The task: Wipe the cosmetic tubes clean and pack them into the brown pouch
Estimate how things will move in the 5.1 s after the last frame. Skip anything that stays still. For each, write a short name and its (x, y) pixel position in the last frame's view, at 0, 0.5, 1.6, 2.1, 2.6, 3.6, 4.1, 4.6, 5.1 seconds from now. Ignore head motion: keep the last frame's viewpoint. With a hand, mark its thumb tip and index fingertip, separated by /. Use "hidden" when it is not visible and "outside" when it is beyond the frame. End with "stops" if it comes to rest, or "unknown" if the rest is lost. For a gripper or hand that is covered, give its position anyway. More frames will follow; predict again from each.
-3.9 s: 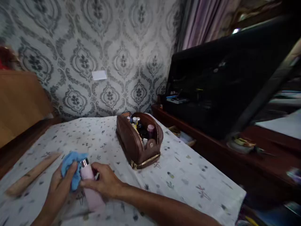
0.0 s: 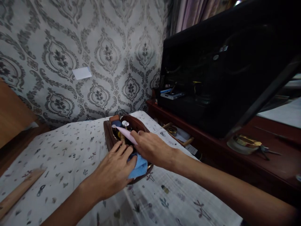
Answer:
blue cleaning cloth: (138, 167) (137, 167) (136, 167) (136, 167) (136, 167) (125, 175) (96, 188) (75, 190) (31, 187)
pink tube with silver cap: (127, 135) (126, 133) (129, 133) (129, 133) (128, 134) (131, 138) (125, 130) (127, 132) (134, 136)
beige cosmetic tube: (18, 193) (18, 193) (18, 193) (18, 193) (18, 193) (18, 193) (18, 193) (18, 193) (12, 198)
left hand: (131, 171)/(135, 159) (129, 172)/(133, 159) (128, 171)/(133, 161) (129, 171)/(133, 160) (130, 171)/(133, 158) (120, 174)/(130, 159) (97, 190)/(101, 175) (74, 195)/(78, 188) (32, 194)/(32, 187)
right hand: (137, 143)/(131, 138) (137, 143)/(134, 139) (137, 141)/(134, 135) (138, 145)/(136, 136) (132, 143)/(131, 136) (120, 130)/(118, 133) (127, 135)/(124, 136) (122, 132)/(121, 134) (92, 193)/(103, 194)

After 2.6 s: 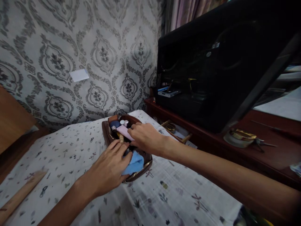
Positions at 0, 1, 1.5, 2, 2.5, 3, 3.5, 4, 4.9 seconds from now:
blue cleaning cloth: (134, 164) (122, 172) (96, 186) (76, 189) (33, 189) (39, 184) (63, 164) (55, 171) (66, 189)
pink tube with silver cap: (126, 133) (129, 137) (124, 130) (124, 131) (131, 137) stops
beige cosmetic tube: (20, 196) (20, 196) (20, 196) (20, 196) outside (25, 194) (47, 180) (41, 192) (63, 212)
left hand: (128, 168)/(131, 155) (118, 171)/(127, 156) (97, 188)/(101, 174) (76, 194)/(79, 187) (34, 195)/(34, 189) (38, 193)/(36, 191) (65, 170)/(63, 167) (56, 174)/(55, 178) (69, 199)/(70, 187)
right hand: (130, 142)/(129, 135) (118, 130)/(116, 133) (125, 134)/(123, 135) (120, 131)/(119, 133) (91, 190)/(102, 190) (77, 209)/(88, 206) (73, 198)/(80, 198) (82, 189)/(84, 193) (82, 207)/(80, 196)

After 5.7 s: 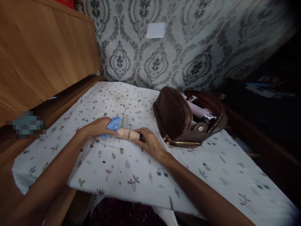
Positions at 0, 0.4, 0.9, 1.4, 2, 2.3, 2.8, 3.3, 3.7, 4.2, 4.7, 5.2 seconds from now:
blue cleaning cloth: (113, 124) (114, 126) (114, 126) (114, 126) (114, 126) (114, 126) (114, 126) (138, 133) (113, 128) (116, 137) (115, 138) (115, 140)
beige cosmetic tube: (121, 133) (120, 134) (121, 133) (120, 132) (120, 132) (121, 132) (121, 131) (125, 131) (126, 133) (128, 138) (128, 140) (129, 141)
left hand: (118, 134)/(109, 129) (116, 138)/(110, 131) (117, 137)/(111, 131) (117, 137)/(111, 131) (117, 137)/(111, 132) (117, 137)/(111, 132) (118, 136)/(111, 132) (141, 141)/(132, 137) (116, 137)/(109, 134) (115, 142)/(115, 138) (113, 145)/(112, 142) (116, 149)/(117, 130)
right hand: (133, 140)/(133, 133) (135, 138)/(136, 137) (138, 136)/(135, 133) (138, 136)/(135, 132) (138, 139)/(136, 132) (138, 139)/(136, 131) (139, 138)/(137, 132) (140, 141)/(139, 138) (139, 143)/(137, 136) (134, 145)/(135, 139) (135, 147)/(136, 140) (134, 146)/(134, 142)

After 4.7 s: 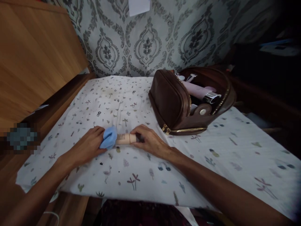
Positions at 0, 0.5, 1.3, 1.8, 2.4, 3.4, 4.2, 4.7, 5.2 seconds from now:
blue cleaning cloth: (109, 137) (107, 140) (103, 143) (107, 137) (107, 137) (107, 138) (107, 139) (107, 140) (133, 139)
beige cosmetic tube: (118, 139) (117, 141) (115, 142) (117, 137) (118, 137) (117, 139) (118, 139) (118, 139) (108, 142)
left hand: (108, 145)/(107, 143) (110, 149)/(109, 129) (109, 149)/(110, 138) (114, 143)/(112, 132) (115, 143)/(112, 133) (115, 143)/(112, 133) (115, 143)/(112, 135) (114, 144)/(112, 135) (134, 145)/(131, 137)
right hand: (132, 143)/(131, 137) (129, 143)/(129, 138) (130, 147)/(127, 137) (134, 140)/(131, 132) (134, 139)/(134, 129) (132, 141)/(132, 132) (133, 136)/(133, 134) (133, 139)/(133, 136) (132, 145)/(134, 137)

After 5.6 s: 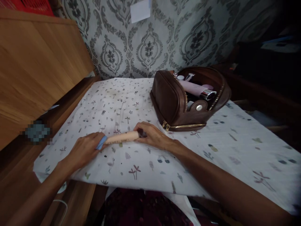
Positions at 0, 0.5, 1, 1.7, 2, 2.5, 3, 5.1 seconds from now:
blue cleaning cloth: (102, 143) (113, 138) (111, 139) (116, 138) (121, 120) (119, 129) (131, 130) hidden
beige cosmetic tube: (118, 138) (121, 136) (120, 136) (130, 124) (144, 134) (143, 146) (142, 135) hidden
left hand: (106, 144)/(101, 144) (119, 143)/(119, 131) (118, 142)/(117, 131) (122, 127)/(115, 134) (124, 109)/(126, 114) (127, 111)/(126, 124) (129, 112)/(137, 120) unknown
right hand: (136, 140)/(134, 134) (136, 138)/(134, 133) (136, 138)/(133, 133) (131, 124)/(130, 121) (139, 116)/(134, 125) (131, 133)/(131, 139) (136, 121)/(134, 128) unknown

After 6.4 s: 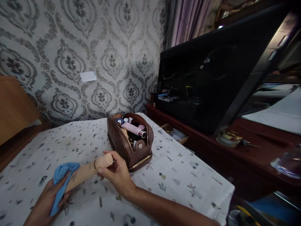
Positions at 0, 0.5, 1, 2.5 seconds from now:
blue cleaning cloth: (60, 180) (65, 181) (80, 155) (113, 121)
beige cosmetic tube: (86, 173) (94, 174) (112, 164) (127, 128)
right hand: (97, 170)/(102, 155) (117, 162)/(115, 162) (140, 171)/(139, 167) (132, 140)/(133, 136)

